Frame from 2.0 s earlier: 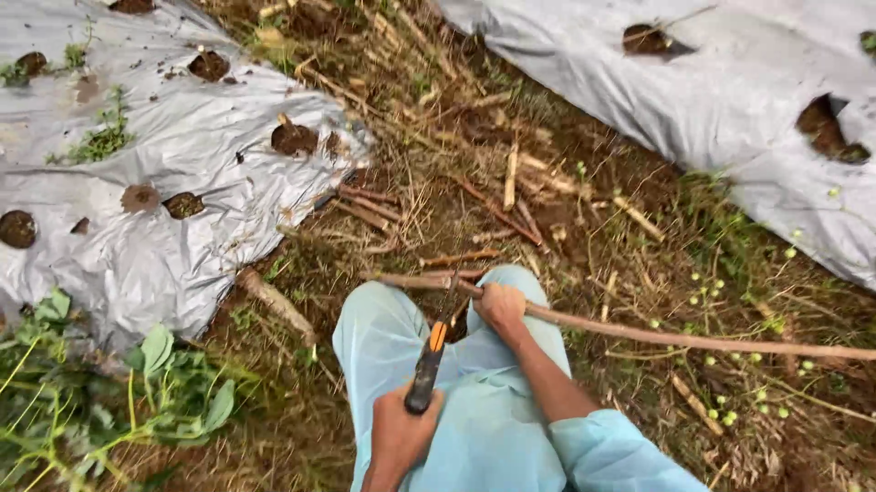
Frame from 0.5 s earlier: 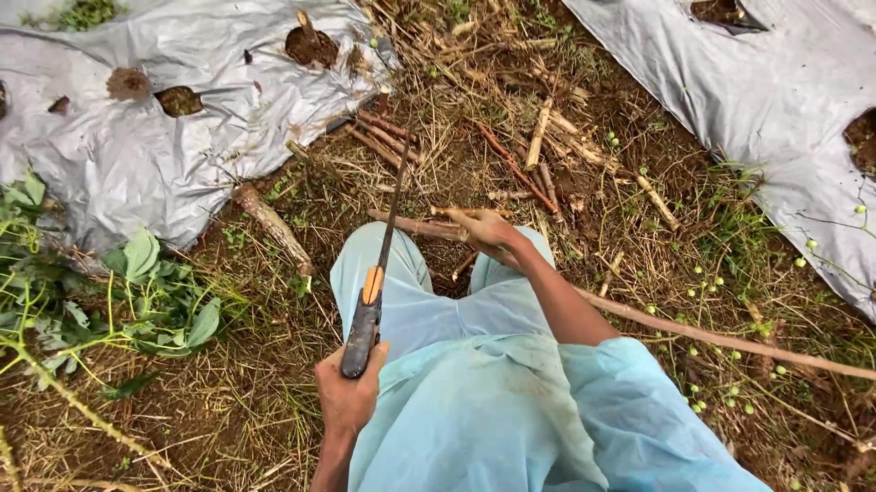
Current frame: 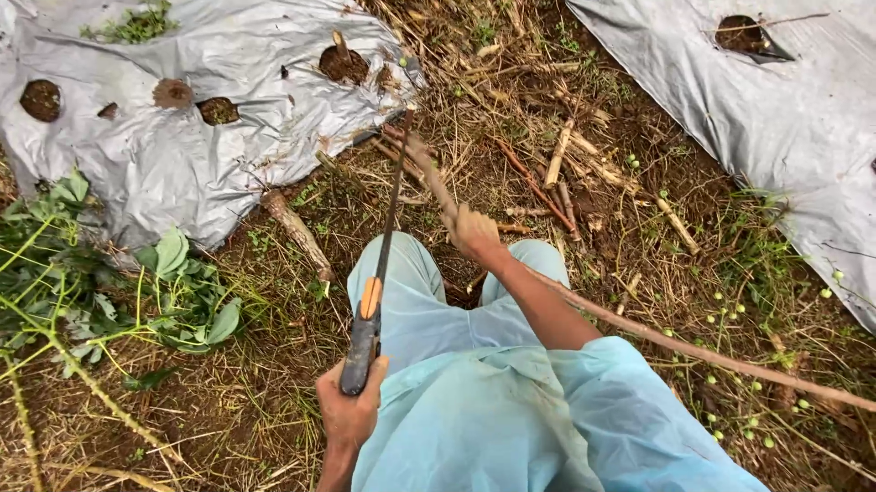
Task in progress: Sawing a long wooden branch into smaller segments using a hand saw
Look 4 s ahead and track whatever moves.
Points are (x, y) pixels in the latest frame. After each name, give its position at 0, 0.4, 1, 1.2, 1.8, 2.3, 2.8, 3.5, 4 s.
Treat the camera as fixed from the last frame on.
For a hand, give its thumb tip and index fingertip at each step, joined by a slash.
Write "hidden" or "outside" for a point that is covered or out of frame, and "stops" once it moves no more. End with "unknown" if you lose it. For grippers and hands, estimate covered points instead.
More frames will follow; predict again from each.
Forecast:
hand saw with black and orange handle: (374, 287) (383, 286) (342, 276) (327, 276) (350, 286) (424, 303) (426, 312) (414, 328) (418, 324)
long wooden branch: (657, 338) (682, 350) (677, 340) (670, 339) (617, 319) (620, 312) (614, 301) (599, 310) (595, 320)
short cut branch segment: (431, 176) (465, 172) (472, 210) stops
left hand: (383, 365)/(382, 379) (390, 366)/(388, 378) (357, 353)/(360, 362) (344, 353)/(345, 370) (367, 355)/(359, 373) (417, 384)/(404, 394) (424, 392)/(408, 405) (405, 416)/(402, 415) (419, 405)/(411, 411)
right hand: (443, 215)/(461, 225) (464, 187)/(467, 190) (628, 311)/(638, 330) (613, 311)/(627, 308) (505, 269)/(527, 282) (449, 231)/(453, 247) (458, 233)/(465, 249) (452, 258)/(465, 271) (444, 255)/(461, 275)

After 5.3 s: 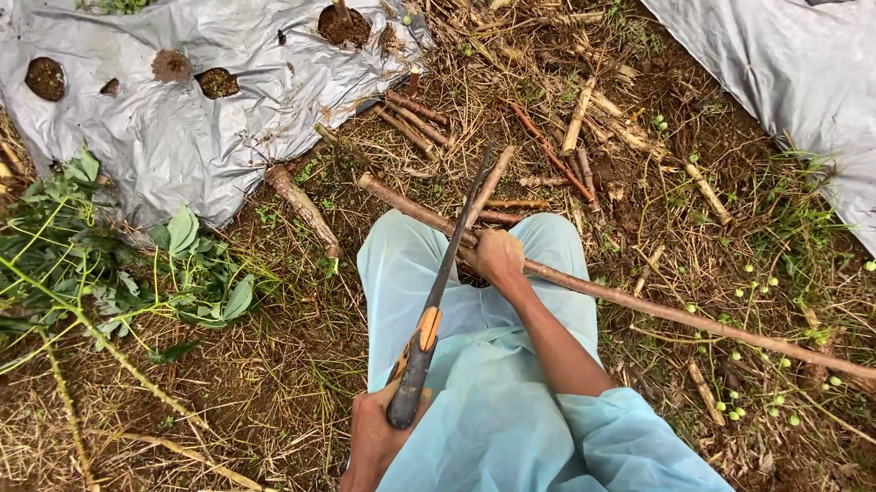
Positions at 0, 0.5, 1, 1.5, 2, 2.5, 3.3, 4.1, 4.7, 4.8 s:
hand saw with black and orange handle: (431, 314) (430, 313) (422, 309) (430, 300) (422, 311) (425, 313) (445, 264) (408, 336) (411, 335) (429, 296)
long wooden branch: (616, 297) (615, 298) (611, 299) (612, 308) (605, 307) (607, 310) (610, 315) (599, 307) (602, 307) (607, 312)
left hand: (428, 400)/(417, 404) (419, 404)/(412, 395) (411, 385)/(396, 399) (419, 375)/(411, 379) (411, 382)/(402, 382) (413, 387)/(401, 378) (435, 322)/(429, 319) (398, 406)/(387, 418) (402, 406)/(391, 408) (419, 361)/(411, 351)
right hand: (456, 244)/(482, 253) (463, 252)/(475, 255) (467, 255)/(487, 256) (458, 264)/(476, 263) (459, 264)/(476, 264) (460, 266)/(471, 265) (456, 265)/(471, 270) (464, 271)/(479, 271) (464, 264)/(472, 263) (458, 266)/(469, 267)

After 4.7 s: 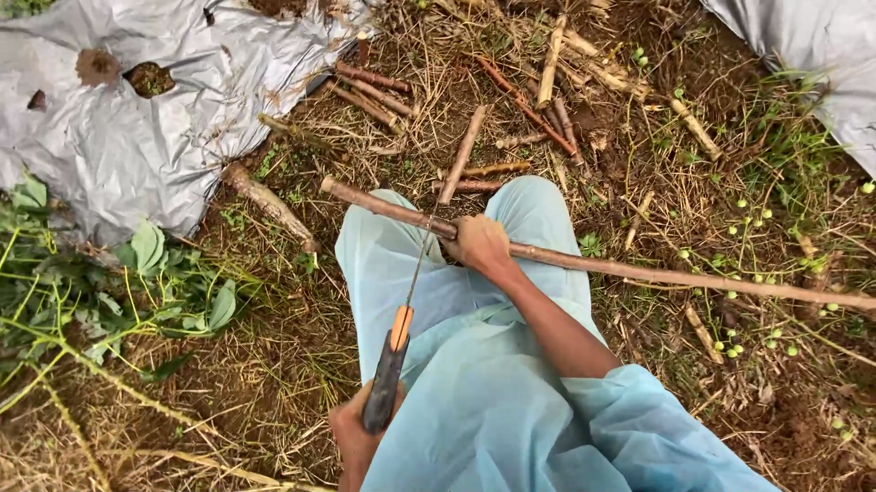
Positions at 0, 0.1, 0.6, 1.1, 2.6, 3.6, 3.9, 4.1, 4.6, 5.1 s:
hand saw with black and orange handle: (402, 321) (414, 281) (409, 318) (408, 319) (422, 284) (417, 261) (410, 307) (414, 264) (402, 312) (406, 294)
left hand: (401, 393)/(392, 396) (412, 347)/(403, 338) (407, 395)/(397, 395) (403, 402)/(392, 406) (420, 362)/(404, 350) (416, 322)/(408, 334) (404, 391)/(391, 381) (416, 328)/(408, 343) (399, 390)/(388, 406) (401, 372)/(391, 372)

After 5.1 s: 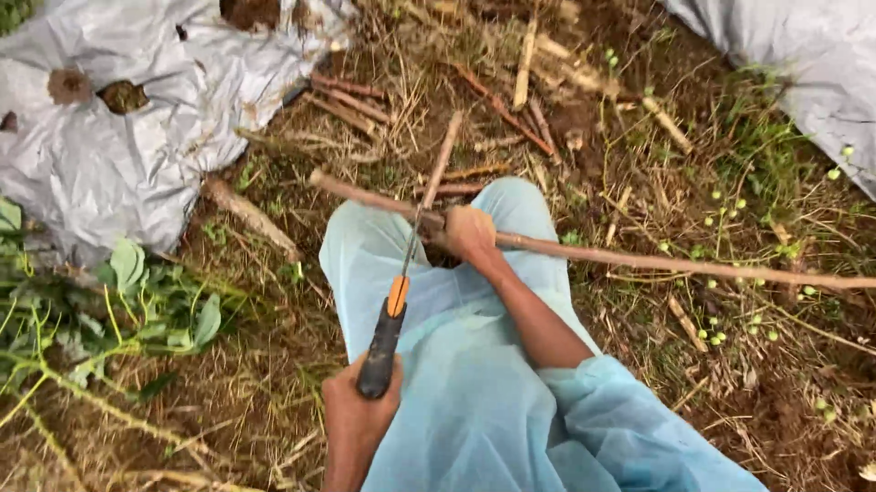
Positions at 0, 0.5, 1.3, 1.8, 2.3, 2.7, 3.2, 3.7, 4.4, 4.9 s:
hand saw with black and orange handle: (400, 291) (407, 263) (404, 275) (392, 313) (391, 317) (400, 302) (404, 298) (399, 303) (355, 289) (334, 283)
long wooden branch: (589, 254) (593, 265) (589, 271) (588, 274) (586, 256) (591, 243) (596, 245) (593, 232) (662, 256) (646, 274)
left hand: (396, 369)/(386, 368) (405, 327)/(399, 330) (405, 338)/(398, 348) (390, 389)/(386, 388) (386, 395)/(380, 394) (396, 379)/(390, 384) (400, 371)/(395, 373) (396, 374)/(392, 376) (368, 373)/(367, 392) (344, 372)/(346, 379)
right hand: (436, 234)/(459, 229) (432, 244)/(450, 241) (441, 251)/(455, 250) (442, 249)/(449, 249) (454, 232)/(461, 225) (455, 209)/(454, 200) (460, 209)/(461, 204) (466, 200)/(469, 195) (468, 207)/(480, 200) (462, 253)/(483, 234)

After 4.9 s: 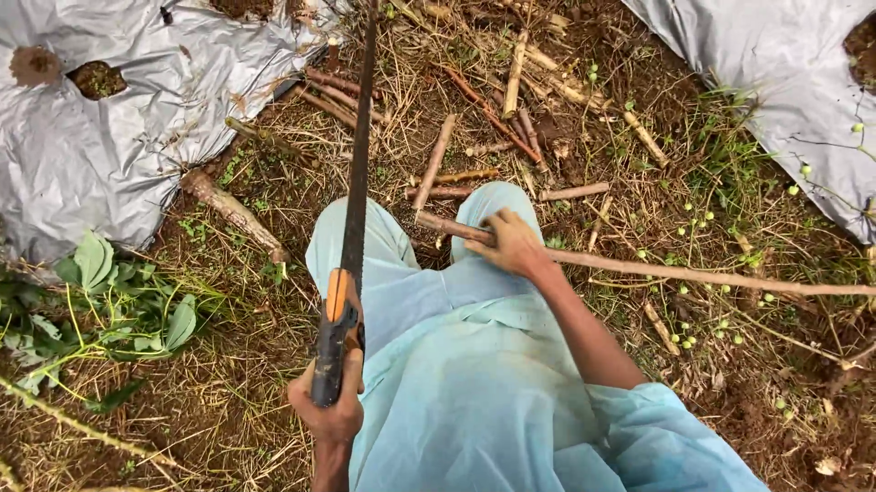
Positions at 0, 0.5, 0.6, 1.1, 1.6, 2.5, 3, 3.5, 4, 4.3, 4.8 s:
hand saw with black and orange handle: (345, 268) (351, 258) (352, 264) (403, 280) (413, 284) (387, 287) (383, 288) (382, 284) (383, 280) (395, 285) (403, 257)
long wooden branch: (643, 269) (607, 260) (592, 256) (583, 250) (584, 248) (564, 244) (554, 248) (552, 250) (555, 257) (560, 258) (572, 251)
left hand: (355, 359)/(356, 366) (363, 349)/(364, 366) (368, 349)/(365, 358) (407, 358)/(395, 364) (418, 360)/(404, 363) (396, 370)/(386, 367) (397, 362)/(390, 370) (390, 356)/(389, 366) (385, 355)/(382, 362) (404, 372)/(385, 352) (404, 337)/(397, 330)
right hand: (465, 246)/(484, 229) (421, 233)/(442, 224) (408, 228)/(420, 216) (424, 229)/(435, 227) (432, 226)/(439, 222) (399, 219)/(426, 225) (405, 230)/(415, 231) (398, 231)/(416, 234) (410, 236)/(422, 241) (419, 244)/(430, 249) (421, 225)/(433, 218)

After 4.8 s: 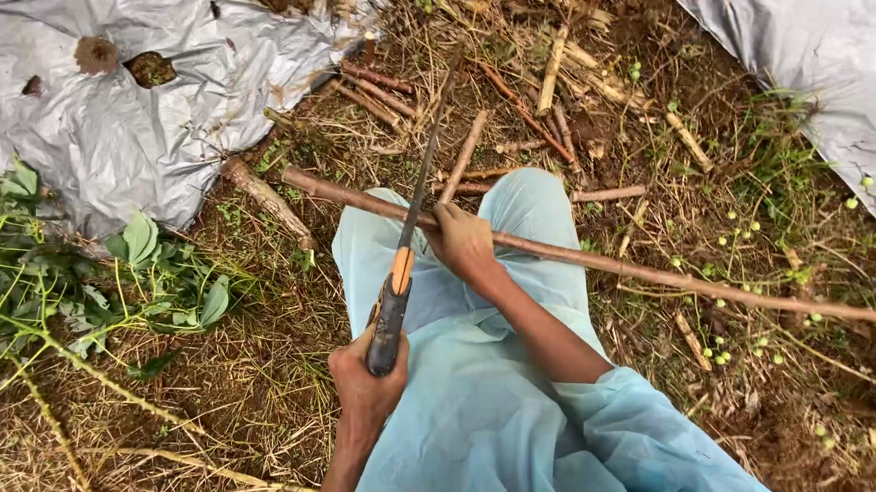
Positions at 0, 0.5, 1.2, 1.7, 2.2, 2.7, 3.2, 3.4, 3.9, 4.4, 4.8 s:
hand saw with black and orange handle: (404, 260) (386, 313) (389, 305) (393, 321) (409, 276) (398, 284) (405, 284) (398, 308) (405, 281) (411, 279) (402, 299)
left hand: (401, 340)/(395, 333) (386, 397)/(375, 386) (388, 386)/(382, 381) (386, 408)/(377, 400) (405, 358)/(395, 363) (394, 350)/(390, 365) (405, 354)/(400, 355) (398, 383)/(393, 383) (407, 343)/(395, 371) (414, 343)/(406, 359) (410, 366)/(405, 374)
right hand: (426, 227)/(438, 220) (436, 226)/(445, 224) (421, 220)/(446, 237) (439, 214)/(460, 217) (441, 246)/(456, 247) (441, 230)/(457, 235) (441, 230)/(459, 234) (443, 230)/(463, 232) (442, 232)/(457, 228) (449, 241)/(470, 239) (435, 239)/(451, 238)

